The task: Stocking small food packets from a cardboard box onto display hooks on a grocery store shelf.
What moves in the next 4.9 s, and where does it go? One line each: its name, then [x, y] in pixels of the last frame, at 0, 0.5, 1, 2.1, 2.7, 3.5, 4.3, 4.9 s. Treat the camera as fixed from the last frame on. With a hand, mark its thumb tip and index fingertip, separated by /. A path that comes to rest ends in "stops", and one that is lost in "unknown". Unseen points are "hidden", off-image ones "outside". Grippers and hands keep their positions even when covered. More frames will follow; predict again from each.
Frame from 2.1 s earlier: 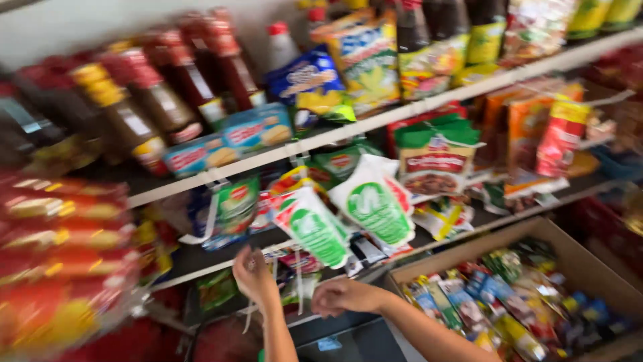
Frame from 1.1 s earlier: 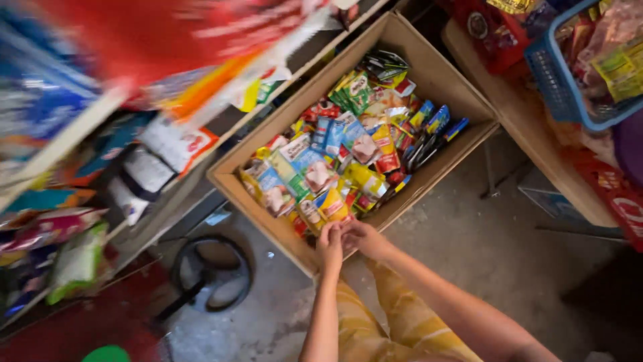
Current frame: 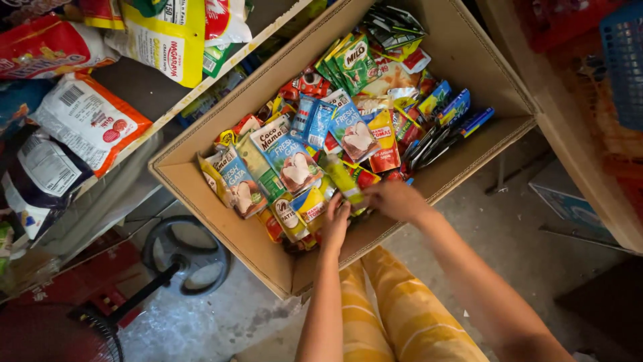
blue Coco Mama coconut milk pouch: [287, 156] [287, 156] [293, 157] [261, 318] hidden hidden hidden outside
left hand: [347, 203]/[341, 194] [334, 193]/[330, 186] [307, 188]/[306, 193] outside/[265, 355] unknown
right hand: [370, 202]/[363, 194] [351, 147]/[346, 139] [323, 197]/[319, 198] [229, 288]/[221, 273] unknown

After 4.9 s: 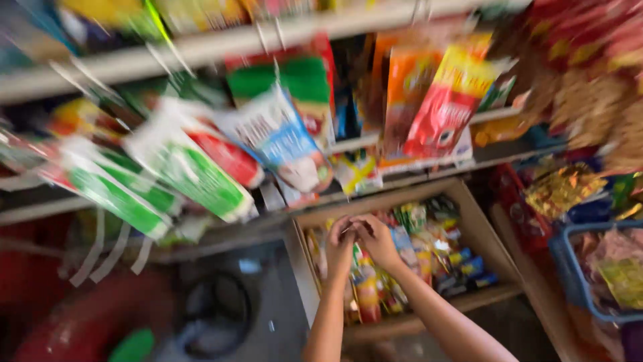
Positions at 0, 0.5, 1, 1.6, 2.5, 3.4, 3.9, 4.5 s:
blue Coco Mama coconut milk pouch: [317, 279] [317, 279] [320, 227] [358, 251] [265, 309] [275, 216] [288, 162] [288, 162]
left hand: [353, 226]/[352, 217] [370, 273]/[368, 267] [315, 250]/[316, 251] [359, 293]/[357, 298] [308, 325]/[300, 254] [300, 272]/[298, 227] [325, 232]/[325, 221] [398, 274]/[396, 266]
right hand: [356, 224]/[353, 221] [373, 271]/[368, 269] [367, 274]/[364, 273] [374, 239]/[371, 241] [292, 194]/[287, 181] [295, 136]/[279, 129] [335, 215]/[345, 198] [401, 264]/[400, 265]

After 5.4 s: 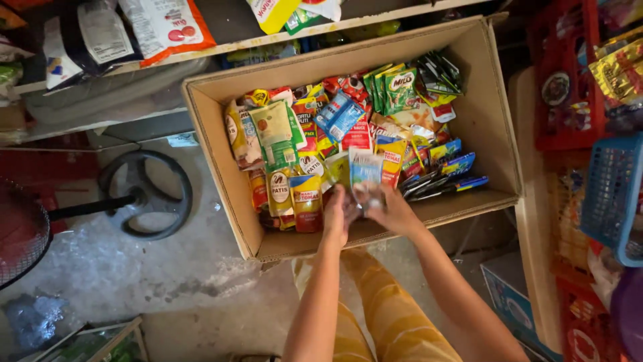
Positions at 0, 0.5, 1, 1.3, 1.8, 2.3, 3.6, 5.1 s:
blue Coco Mama coconut milk pouch: [366, 179] [339, 214] [165, 353] hidden hidden hidden hidden hidden
left hand: [335, 189]/[343, 188] [351, 227]/[349, 205] [197, 264]/[213, 217] unknown
right hand: [366, 211]/[365, 186] [399, 178]/[396, 174] [210, 217]/[205, 222] unknown

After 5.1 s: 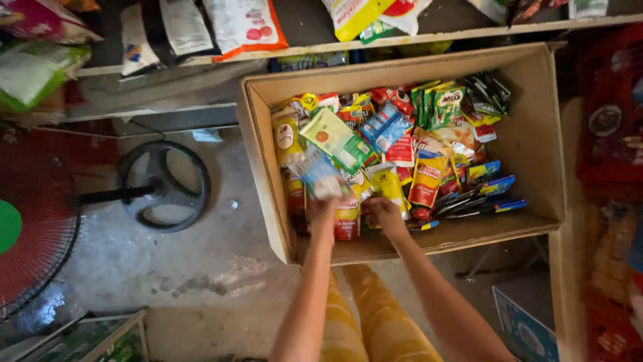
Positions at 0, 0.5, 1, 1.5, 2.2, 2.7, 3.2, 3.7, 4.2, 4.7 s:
blue Coco Mama coconut milk pouch: [320, 176] [385, 209] [318, 314] hidden hidden hidden hidden hidden hidden hidden
left hand: [340, 195]/[335, 182] [386, 250]/[380, 233] [321, 340]/[327, 276] unknown
right hand: [372, 201]/[366, 204] [417, 172]/[395, 170] [397, 215]/[348, 202] unknown

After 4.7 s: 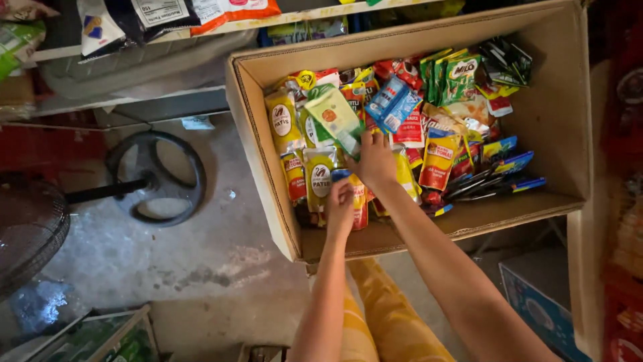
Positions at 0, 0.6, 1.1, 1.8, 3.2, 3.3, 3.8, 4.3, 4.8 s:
green Del Monte tomato sauce pouch: [338, 120] [380, 182] [383, 194] [373, 284] hidden hidden outside outside outside
left hand: [355, 188]/[351, 182] [352, 174]/[350, 171] [388, 218]/[381, 190] outside/[390, 339] unknown
right hand: [347, 158]/[365, 136] [388, 210]/[382, 205] [414, 180]/[409, 181] outside unknown

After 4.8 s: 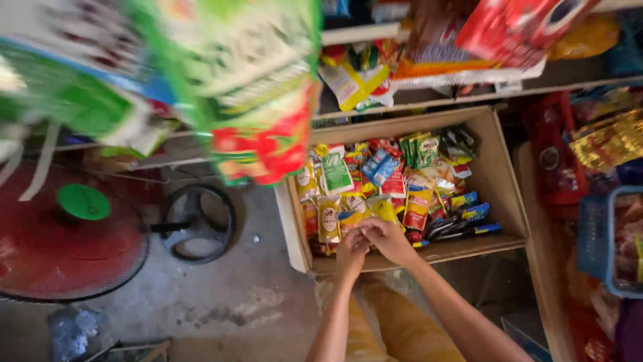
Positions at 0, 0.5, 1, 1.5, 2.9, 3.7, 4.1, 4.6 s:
green and white Silver Swan vinegar pouch: [336, 170] [336, 170] [336, 170] [336, 170] [324, 241] [277, 199] [194, 145] [200, 157]
blue powdered milk sachets: [381, 167] [381, 167] [367, 158] [397, 163] [415, 176] [415, 176] hidden hidden
left hand: [369, 237]/[369, 229] [366, 216]/[361, 212] [372, 219]/[369, 209] [373, 227]/[367, 215] [309, 231]/[322, 225] [240, 228]/[245, 204] [56, 171]/[72, 135] [63, 181]/[76, 146]
right hand: [364, 229]/[360, 227] [383, 210]/[381, 205] [369, 182]/[379, 151] [423, 169]/[420, 173] [334, 248]/[336, 243] [284, 221]/[282, 211] [47, 172]/[40, 154] [97, 159]/[95, 151]

